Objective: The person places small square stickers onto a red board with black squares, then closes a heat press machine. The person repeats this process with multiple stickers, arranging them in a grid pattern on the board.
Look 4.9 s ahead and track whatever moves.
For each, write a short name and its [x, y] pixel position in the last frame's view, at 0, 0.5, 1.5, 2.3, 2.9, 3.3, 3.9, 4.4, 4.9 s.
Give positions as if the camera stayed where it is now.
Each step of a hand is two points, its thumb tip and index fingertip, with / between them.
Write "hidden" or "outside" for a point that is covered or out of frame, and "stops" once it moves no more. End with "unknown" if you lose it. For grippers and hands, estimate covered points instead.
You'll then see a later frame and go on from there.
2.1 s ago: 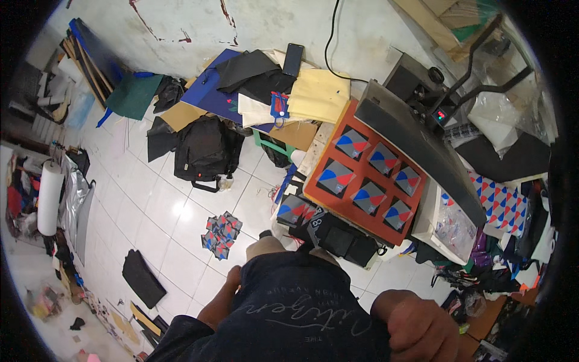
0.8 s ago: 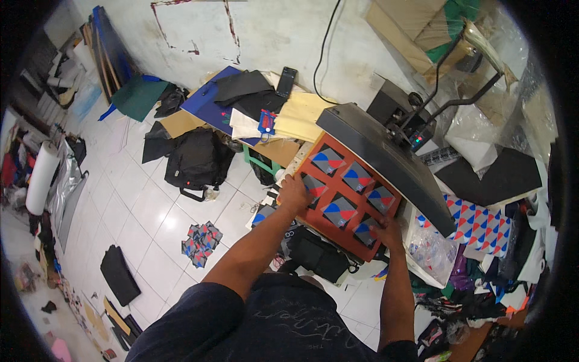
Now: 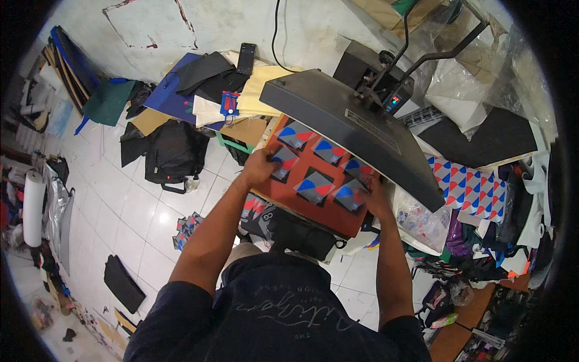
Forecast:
gray square with red and blue print: [282, 163] [292, 143] [293, 157] [339, 168] [300, 156] [265, 204] [246, 224] hidden hidden
gray square with red and blue print: [350, 194] [356, 175] [359, 186] [328, 187] [320, 186] [323, 191] hidden hidden hidden
gray square with red and blue print: [314, 186] [314, 186] [314, 186] [321, 203] [314, 194] [309, 188] hidden hidden hidden
gray square with red and blue print: [294, 136] hidden hidden hidden [293, 136] [252, 190] hidden hidden hidden
left hand: [278, 165]/[275, 156] [289, 139]/[283, 124] [295, 143]/[292, 129] [342, 139]/[337, 130] [290, 149]/[288, 142] [248, 202]/[255, 200] [211, 235]/[214, 228] [186, 280]/[183, 286] [209, 117]/[202, 107]
right hand: [359, 189]/[363, 176] [368, 167]/[370, 155] [380, 181]/[387, 172] [322, 193]/[332, 178] [324, 191]/[333, 177] [319, 191]/[327, 178] [228, 226]/[231, 210] [267, 244]/[268, 232] [271, 242]/[276, 242]

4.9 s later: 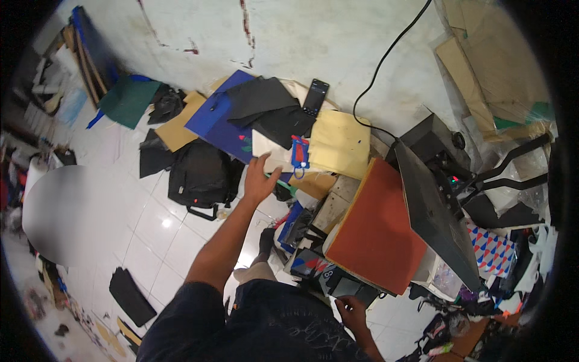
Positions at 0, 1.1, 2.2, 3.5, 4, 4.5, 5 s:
left hand: [279, 170]/[269, 154] [310, 137]/[307, 115] [238, 195]/[234, 192] [236, 298]/[235, 298] [274, 292]/[272, 292] [252, 308]/[252, 304] [267, 309]/[264, 310]
right hand: [336, 303]/[339, 301] [300, 334]/[296, 338] [322, 329]/[320, 328] [340, 332]/[340, 333] [383, 312]/[382, 312] [436, 291]/[434, 291] [440, 277]/[443, 278]

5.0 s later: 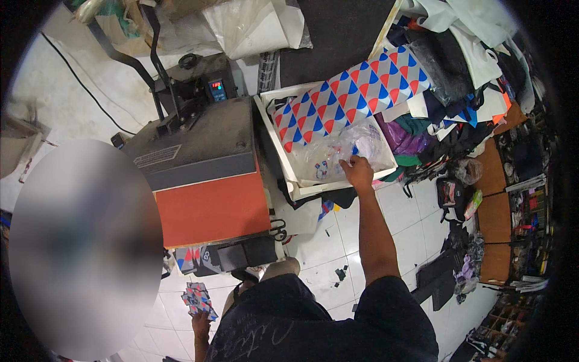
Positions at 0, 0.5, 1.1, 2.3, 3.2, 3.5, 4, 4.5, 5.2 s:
stack of black fabric squares: [233, 256] [233, 256] [233, 256] [233, 256] [233, 256] [233, 256] [233, 255] [206, 253] [185, 270]
left hand: [206, 313]/[208, 315] [209, 315]/[210, 317] [211, 312]/[213, 315] [224, 336]/[225, 336] [191, 308]/[193, 311] [195, 305]/[195, 306] [192, 300]/[193, 302] [190, 271]/[196, 265] [182, 274]/[181, 266]
right hand: [340, 164]/[351, 160] [364, 147]/[368, 148] [373, 159]/[375, 160] [241, 269]/[232, 249] [245, 267]/[240, 253] [245, 267]/[239, 254] [238, 259]/[240, 255] [221, 246]/[218, 243] [194, 260]/[199, 258]

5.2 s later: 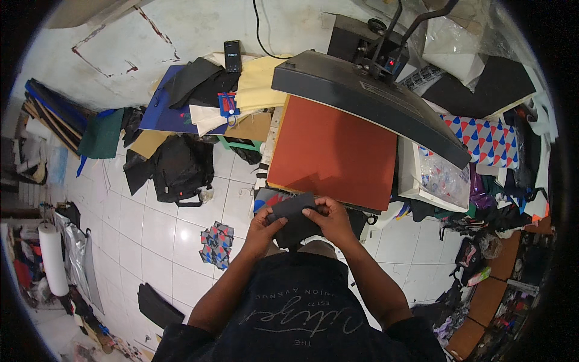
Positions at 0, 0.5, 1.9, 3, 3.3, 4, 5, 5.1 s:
stack of black fabric squares: [293, 217] [281, 214] [264, 219] [270, 221] [272, 219] [283, 211] [273, 226] [274, 227]
black fabric square: hidden [291, 200] [303, 155] stops
left hand: [285, 220]/[283, 210] [273, 215]/[269, 207] [253, 222]/[250, 215] [260, 223]/[257, 216] [261, 222]/[258, 214] [268, 215]/[266, 204] [263, 223]/[261, 216] [264, 224]/[262, 217]
right hand: [308, 210]/[310, 209] [305, 188]/[306, 188] [307, 145]/[308, 140] [307, 145]/[311, 138] [306, 145]/[311, 141] [301, 207]/[304, 199] [350, 176]/[349, 173] [348, 177]/[349, 173]

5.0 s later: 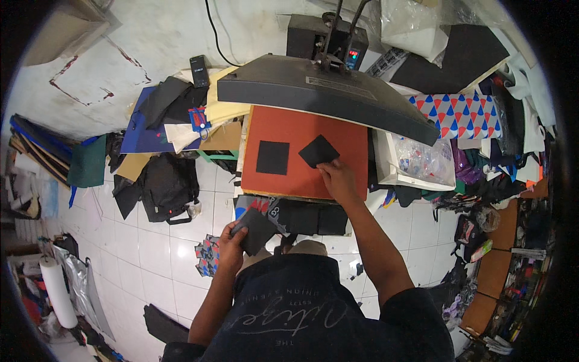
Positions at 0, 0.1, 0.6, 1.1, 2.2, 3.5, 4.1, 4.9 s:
stack of black fabric squares: [254, 231] [256, 231] [256, 223] [257, 227] [261, 225] [263, 225] [263, 225] [277, 228]
black fabric square: [318, 152] [320, 154] [309, 158] [307, 159] [309, 158] stops
left hand: [244, 229]/[241, 223] [245, 229]/[243, 223] [246, 222]/[243, 215] [248, 224]/[246, 217] [255, 225]/[252, 218] [256, 224]/[254, 217] [258, 222]/[255, 215] [270, 228]/[267, 214]
right hand: [323, 172]/[323, 168] [322, 173]/[322, 168] [310, 163]/[329, 145] [304, 177]/[309, 148] [312, 178]/[311, 175] [316, 182]/[316, 176] [314, 182]/[313, 175] [285, 233]/[288, 224]

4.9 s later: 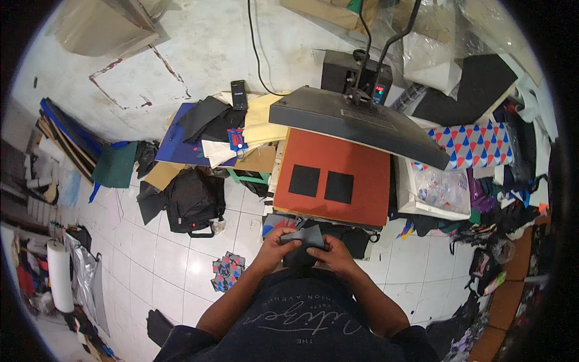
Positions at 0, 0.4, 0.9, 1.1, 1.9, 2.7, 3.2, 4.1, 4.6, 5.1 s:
stack of black fabric squares: [302, 244] [284, 256] [280, 264] [291, 261] [294, 250] [305, 247] [306, 248] [311, 232] [291, 237] [254, 246]
black fabric square: hidden [289, 254] [286, 261] [300, 256] [372, 195] [369, 192] stops
black fabric square: hidden hidden hidden hidden hidden hidden hidden hidden [313, 231] [311, 148]
left hand: [297, 243]/[295, 231] [279, 252]/[284, 246] [273, 260]/[279, 255] [281, 257]/[286, 252] [289, 247]/[289, 242] [300, 245]/[299, 242] [300, 245]/[301, 243] [309, 230]/[308, 225] [287, 232]/[288, 229] [250, 242]/[251, 240]
right hand: [310, 250]/[312, 243] [301, 255]/[301, 260] [303, 263]/[304, 269] [319, 259]/[317, 263] [378, 202]/[382, 202] [375, 198]/[380, 197] [375, 199]/[381, 197] [335, 231]/[339, 227] [330, 215]/[324, 218] [321, 146]/[325, 144]

